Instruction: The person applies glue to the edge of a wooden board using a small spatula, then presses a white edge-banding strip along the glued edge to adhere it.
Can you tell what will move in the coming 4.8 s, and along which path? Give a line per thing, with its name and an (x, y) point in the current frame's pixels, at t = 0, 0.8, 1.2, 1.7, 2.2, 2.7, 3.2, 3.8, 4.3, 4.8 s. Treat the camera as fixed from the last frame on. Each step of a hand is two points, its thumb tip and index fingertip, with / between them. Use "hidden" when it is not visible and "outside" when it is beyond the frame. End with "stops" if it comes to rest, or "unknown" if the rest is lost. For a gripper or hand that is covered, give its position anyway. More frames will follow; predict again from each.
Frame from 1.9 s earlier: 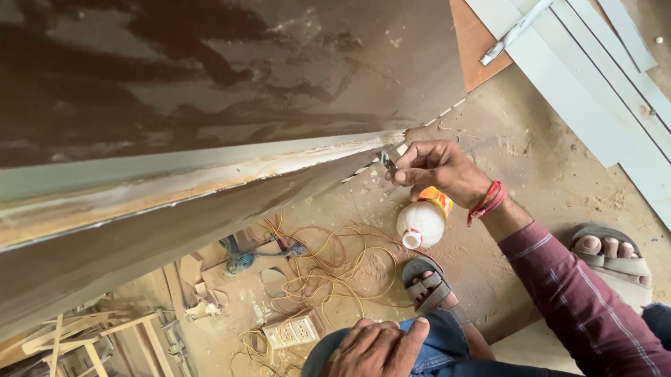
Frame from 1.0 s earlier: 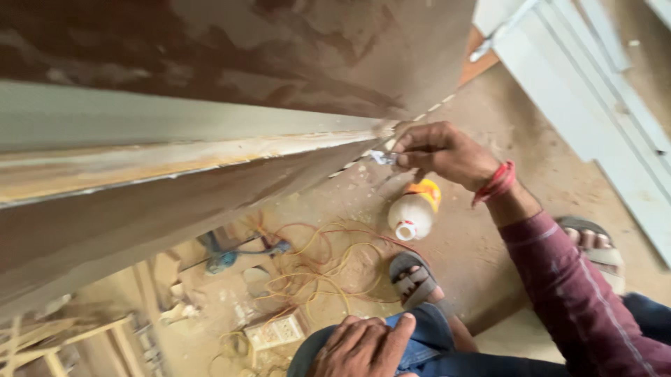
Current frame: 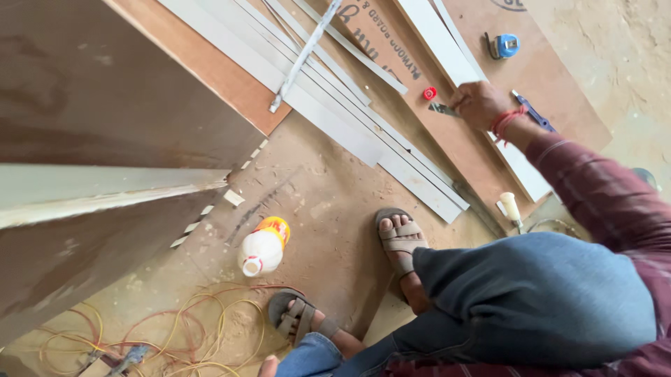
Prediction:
small metal spatula: (442, 109) (440, 122) stops
white glue bottle with yellow label: (263, 247) (263, 247) (263, 247) (263, 247) (263, 247) (283, 239) (303, 222) (189, 293) (112, 322) (119, 315)
red bottle cap: (429, 94) (429, 94) (429, 94) (429, 94) (431, 84) (267, 262) (276, 255) (167, 328) (71, 357) (65, 354)
white edge-banding strip: (313, 40) (313, 40) (313, 40) (313, 40) (313, 40) (313, 40) (313, 40) (313, 40) (313, 40) outside
left hand: (286, 353)/(282, 338) outside/(258, 358) outside/(293, 356) outside/(252, 366) (304, 268)/(235, 223) (335, 229)/(297, 194) (343, 219)/(308, 184) (245, 255)/(212, 256) (149, 294)/(98, 312) (185, 317)/(152, 306)
right hand: (452, 104)/(442, 102) (433, 111)/(446, 109) (413, 118)/(429, 133) (441, 81)/(437, 68) (425, 83)/(422, 76) (328, 229)/(303, 212) (332, 223)/(319, 218) (351, 116)/(353, 116) (358, 58)/(362, 56) (317, 14)/(309, 30)

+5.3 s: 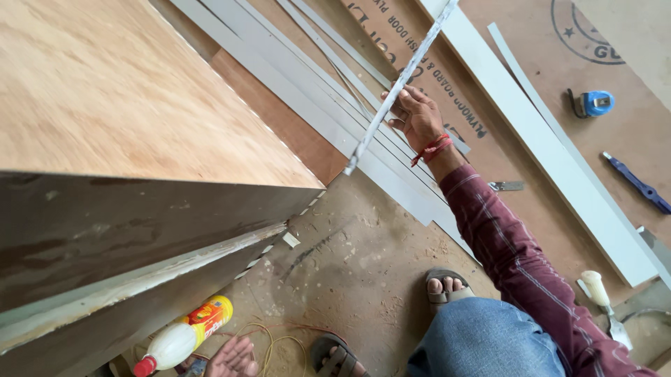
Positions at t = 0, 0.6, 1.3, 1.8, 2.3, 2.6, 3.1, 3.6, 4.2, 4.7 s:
white edge-banding strip: (413, 64) (474, 51) hidden outside outside outside outside outside outside outside
left hand: (239, 330)/(251, 305) (244, 309)/(254, 286) (218, 349)/(149, 325) outside outside outside outside outside unknown
right hand: (396, 78)/(383, 71) (413, 57)/(401, 34) (356, 168)/(337, 136) (366, 180)/(321, 188) (359, 186)/(318, 195) (357, 167)/(329, 161) (334, 147)/(313, 134) (334, 170)/(311, 154) (306, 180)/(285, 159) (299, 197)/(281, 180)

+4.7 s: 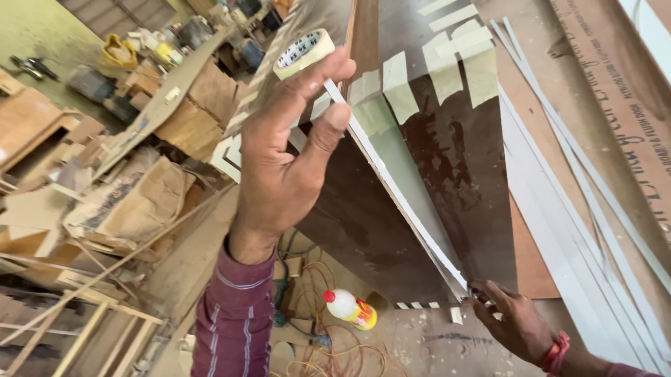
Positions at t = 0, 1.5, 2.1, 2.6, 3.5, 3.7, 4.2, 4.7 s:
white edge-banding strip: (393, 191) (390, 210) (387, 215) (362, 214) (337, 202) (337, 204) (333, 204) (344, 198)
left hand: (343, 116)/(333, 66) (344, 137)/(318, 99) (341, 142)/(329, 119) (311, 138)/(302, 127) (289, 156)/(287, 122) (285, 157)/(283, 126) (289, 153)/(287, 126) (288, 151)/(289, 122)
right hand: (475, 304)/(469, 279) (464, 294)/(457, 268) (448, 294)/(454, 280) (443, 304)/(445, 293) (433, 304)/(435, 295) (433, 301)/(433, 289) (436, 307)/(431, 296) (404, 307)/(410, 267)

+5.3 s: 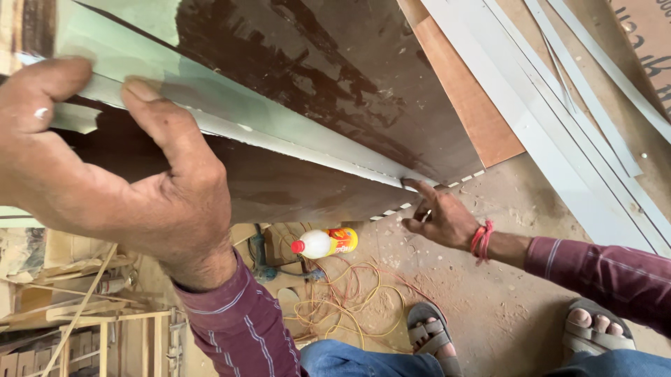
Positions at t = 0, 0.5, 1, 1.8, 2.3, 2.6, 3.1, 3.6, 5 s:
white edge-banding strip: (262, 140) (255, 133) (255, 124) (259, 130) (221, 130) (283, 170) (285, 197) (281, 218) (295, 190)
left hand: (131, 123)/(86, 84) (147, 108)/(101, 84) (157, 83)/(115, 70) (134, 85)/(73, 63) (343, 158)/(344, 153) (389, 199)/(394, 188) (400, 224)/(402, 202) (415, 226)/(415, 214) (405, 262)/(409, 258)
right hand: (404, 223)/(402, 177) (372, 197)/(357, 160) (337, 205)/(328, 148) (390, 209)/(381, 170) (430, 208)/(430, 185) (413, 208)/(411, 185) (414, 199)/(411, 187) (419, 203)/(414, 189) (419, 192)/(416, 183)

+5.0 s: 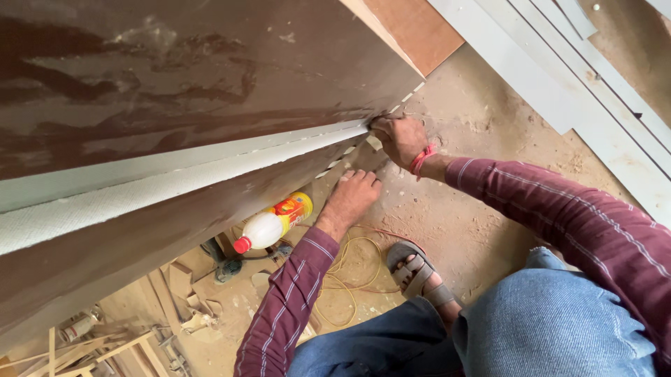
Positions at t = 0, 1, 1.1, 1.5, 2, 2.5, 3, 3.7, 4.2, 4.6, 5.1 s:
white edge-banding strip: (220, 169) (223, 152) (224, 156) (225, 168) (225, 154) (220, 150) (218, 148) (183, 106) (132, 70) (152, 76) (140, 68)
left hand: (369, 192)/(372, 187) (371, 182)/(380, 161) (370, 174)/(379, 149) (353, 165)/(365, 137) (347, 165)/(359, 137) (346, 170)/(357, 138) (347, 170)/(359, 137) (355, 163)/(365, 141) (354, 149)/(363, 126) (349, 156)/(356, 138) (351, 155)/(358, 140)
right hand: (360, 120)/(353, 112) (371, 121)/(364, 115) (370, 121)/(363, 114) (377, 125)/(363, 119) (369, 126)/(359, 116) (366, 123)/(356, 116) (363, 123)/(355, 115) (360, 118)/(345, 106) (320, 115)/(271, 101) (360, 119)/(319, 99) (333, 113)/(296, 97)

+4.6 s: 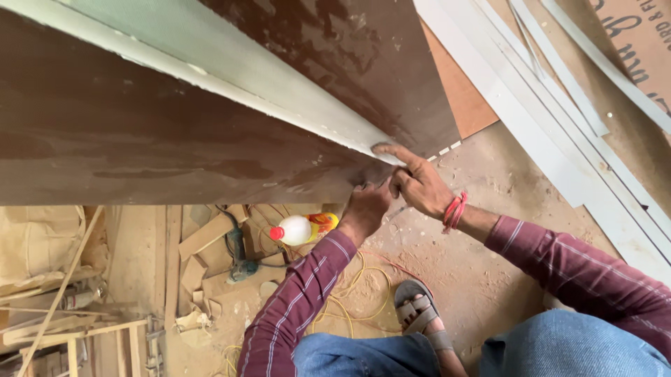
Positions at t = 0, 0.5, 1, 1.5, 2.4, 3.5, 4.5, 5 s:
white edge-banding strip: (246, 97) (242, 89) (258, 69) (281, 45) (352, 27) (338, 18) (257, 44) (256, 61)
left hand: (378, 206)/(389, 191) (380, 205)/(390, 194) (386, 200)/(401, 177) (391, 192)/(402, 174) (411, 185)/(425, 160) (405, 182)/(412, 160) (215, 86)/(172, 113) (216, 10)/outside
right hand: (399, 167)/(369, 144) (380, 151)/(354, 133) (383, 164)/(353, 125) (350, 123)/(346, 106) (324, 62)/(320, 50) outside (300, 65)/(274, 52) (305, 77)/(275, 65)

